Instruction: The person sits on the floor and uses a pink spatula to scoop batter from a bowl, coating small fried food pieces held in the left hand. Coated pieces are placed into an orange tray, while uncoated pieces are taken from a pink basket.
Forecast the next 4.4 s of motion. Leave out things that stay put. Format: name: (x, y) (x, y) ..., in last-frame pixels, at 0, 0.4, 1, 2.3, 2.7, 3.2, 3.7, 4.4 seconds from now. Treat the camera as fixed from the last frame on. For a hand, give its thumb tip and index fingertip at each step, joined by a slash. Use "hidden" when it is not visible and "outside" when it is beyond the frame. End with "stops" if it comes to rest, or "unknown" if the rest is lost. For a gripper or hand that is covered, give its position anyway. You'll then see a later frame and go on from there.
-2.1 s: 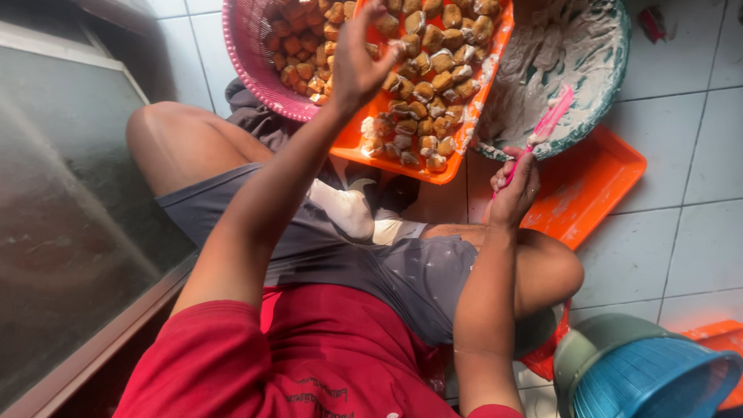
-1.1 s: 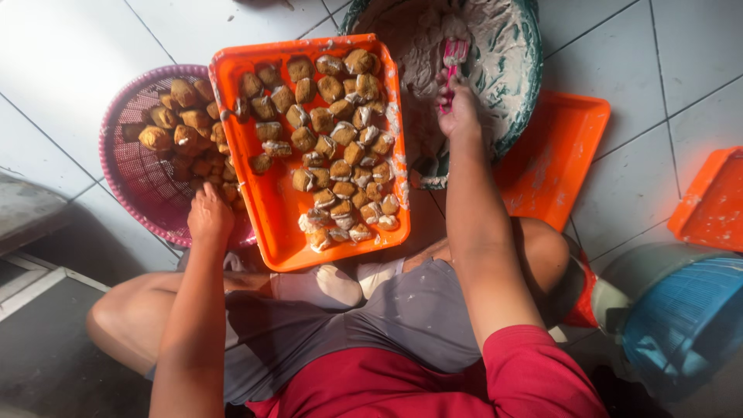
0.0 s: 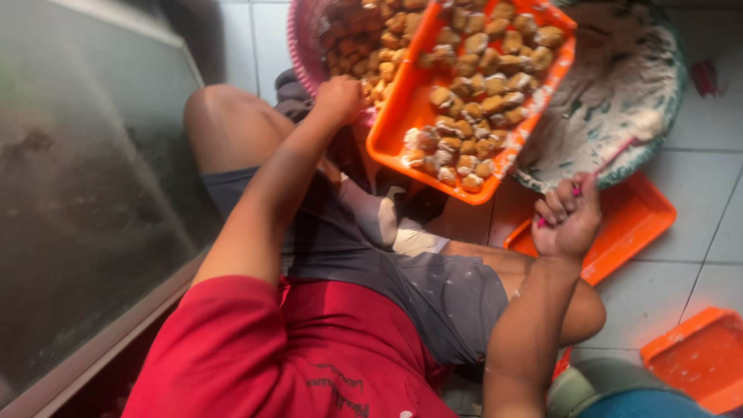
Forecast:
pink spatula: (609, 160) (591, 184) (723, 148) (717, 87) (720, 139) (732, 121) (708, 146) (621, 163)
fried tofu piece: hidden hidden hidden (623, 128) (663, 56) (699, 100) (666, 64) (609, 119)
left hand: (359, 101)/(354, 101) (349, 57)/(339, 30) (329, 27)/(323, 17) (619, 128)/(622, 127) (654, 58)/(638, 62) (650, 129)/(703, 61) (660, 99)/(693, 44) (598, 127)/(631, 97)
right hand: (596, 180)/(580, 184) (584, 197)/(572, 199) (707, 172)/(673, 172) (666, 146)/(657, 144) (732, 168)/(661, 170) (718, 163)/(708, 150) (701, 175)/(735, 167) (632, 189)/(595, 184)

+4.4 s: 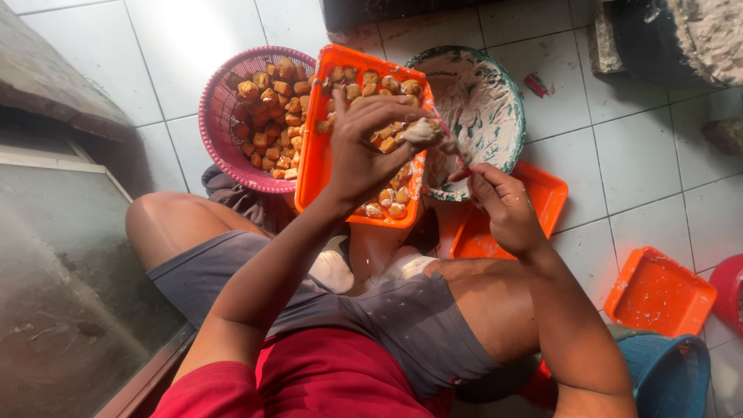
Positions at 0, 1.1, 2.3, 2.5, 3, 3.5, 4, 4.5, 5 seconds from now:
pink spatula: (457, 160) (497, 154) (540, 141) (553, 145) (560, 128) (525, 115) (529, 110) (511, 121) (525, 122)
fried tofu piece: hidden hidden hidden hidden (286, 108) (471, 167) (473, 165) (470, 88) (485, 106)
left hand: (419, 140)/(423, 115) (297, 173)/(285, 153) (281, 141)/(271, 131) (285, 117)/(262, 110) (284, 115)/(277, 99) (470, 176)/(469, 163) (462, 156)/(468, 152) (461, 94)/(455, 91) (471, 109)/(491, 85)
right hand: (471, 175)/(451, 181) (525, 173)/(516, 162) (550, 171)/(543, 173) (561, 165)/(555, 168) (559, 151)/(553, 166) (486, 158)/(494, 152) (493, 155)/(495, 151) (520, 149)/(486, 154) (526, 144)/(528, 137)

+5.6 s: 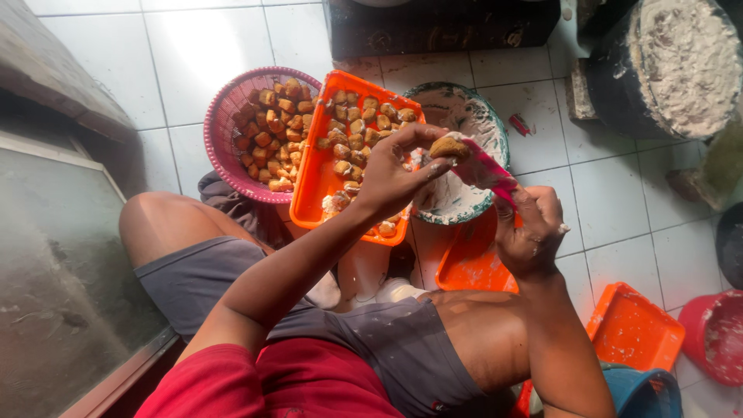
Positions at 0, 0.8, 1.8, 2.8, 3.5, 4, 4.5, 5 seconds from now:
pink spatula: (493, 176) (481, 162) (442, 194) (489, 189) (524, 160) (489, 151) (507, 156) (499, 165)
fried tofu piece: (448, 149) (397, 146) (331, 190) stops
fried tofu piece: hidden hidden hidden hidden (277, 147) (350, 167) (471, 201) (449, 142)
left hand: (448, 166)/(445, 140) (392, 166)/(391, 136) (287, 197)/(278, 178) (271, 180)/(258, 164) (277, 145)/(268, 136) (452, 202)/(456, 184) (462, 210)/(454, 204) (439, 142)/(439, 150)
right hand: (497, 194)/(508, 189) (491, 186)/(469, 192) (458, 202)/(457, 200) (503, 202)/(498, 210) (524, 176)/(517, 188) (467, 191)/(470, 186) (484, 194)/(483, 192) (512, 179)/(476, 196)

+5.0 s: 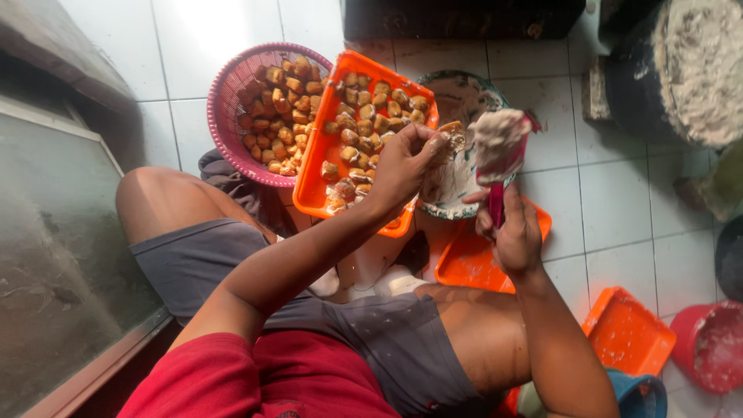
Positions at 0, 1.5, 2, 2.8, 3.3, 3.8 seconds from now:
pink spatula: (498, 168) (491, 178) (473, 186) (504, 172) (527, 177) (462, 201)
fried tofu piece: (450, 138) (441, 125) (448, 138) (398, 134) hidden hidden
left hand: (440, 138)/(439, 145) (434, 131)/(438, 114) (442, 154)/(441, 130) (384, 159)/(388, 131) (335, 152)/(326, 133) (285, 187)/(274, 170)
right hand: (509, 184)/(470, 197) (497, 192)/(506, 187) (487, 201)/(487, 197) (517, 193)/(486, 210) (534, 199)/(504, 214) (481, 211)/(479, 208)

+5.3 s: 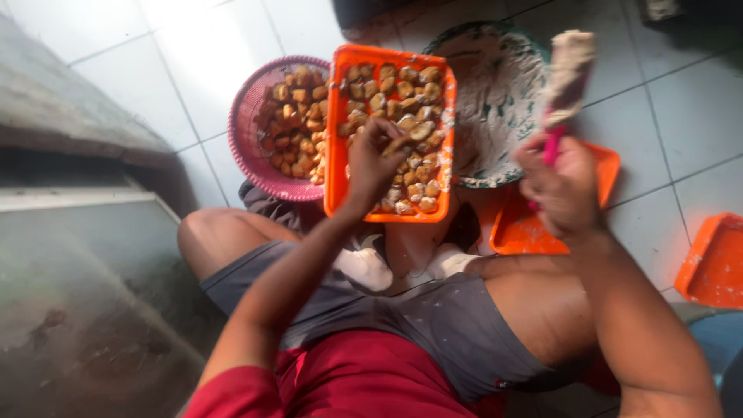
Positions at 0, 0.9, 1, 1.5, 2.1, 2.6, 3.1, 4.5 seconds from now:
pink spatula: (560, 114) (517, 138) (514, 134) (539, 121) (527, 134) (479, 145) (530, 125) (508, 153)
fried tofu piece: (396, 143) (471, 104) (474, 107) (493, 130) (444, 99) (429, 129) hidden hidden
left hand: (407, 150)/(394, 139) (463, 109)/(460, 111) (468, 111)/(467, 111) (487, 159)/(498, 76) (452, 108)/(444, 83) (430, 151)/(418, 104) (357, 166)/(339, 132) (311, 178)/(304, 174)
right hand: (521, 151)/(534, 146) (533, 153)/(494, 169) (530, 156)/(494, 164) (550, 147)/(541, 146) (536, 151)/(541, 146) (506, 167)/(485, 174) (535, 149)/(504, 158) (519, 162)/(514, 166)

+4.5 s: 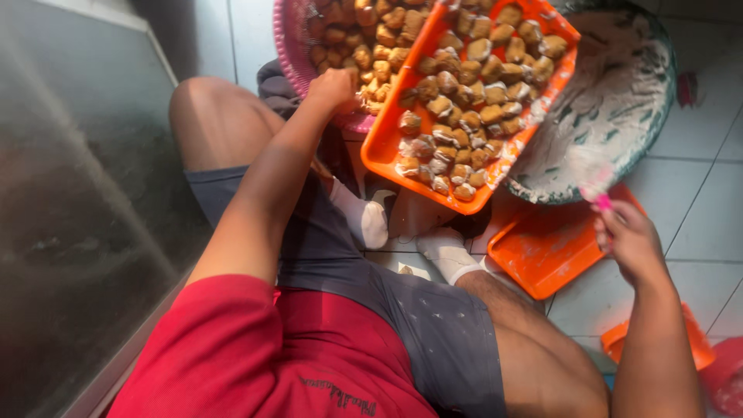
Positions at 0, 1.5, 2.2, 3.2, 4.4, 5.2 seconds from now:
pink spatula: (597, 192) outside outside outside (641, 170) (550, 193)
fried tofu piece: hidden (582, 198) (701, 192) (707, 224) (408, 106) (408, 106)
left hand: (358, 99)/(350, 87) (610, 237)/(626, 220) (728, 212)/(717, 197) (734, 307)/outside (355, 94)/(344, 66) (354, 125)/(346, 108)
right hand: (603, 209)/(593, 208) (699, 241)/(673, 218) outside/(670, 290) (740, 329)/outside (638, 197)/(632, 184) (564, 204)/(553, 196)

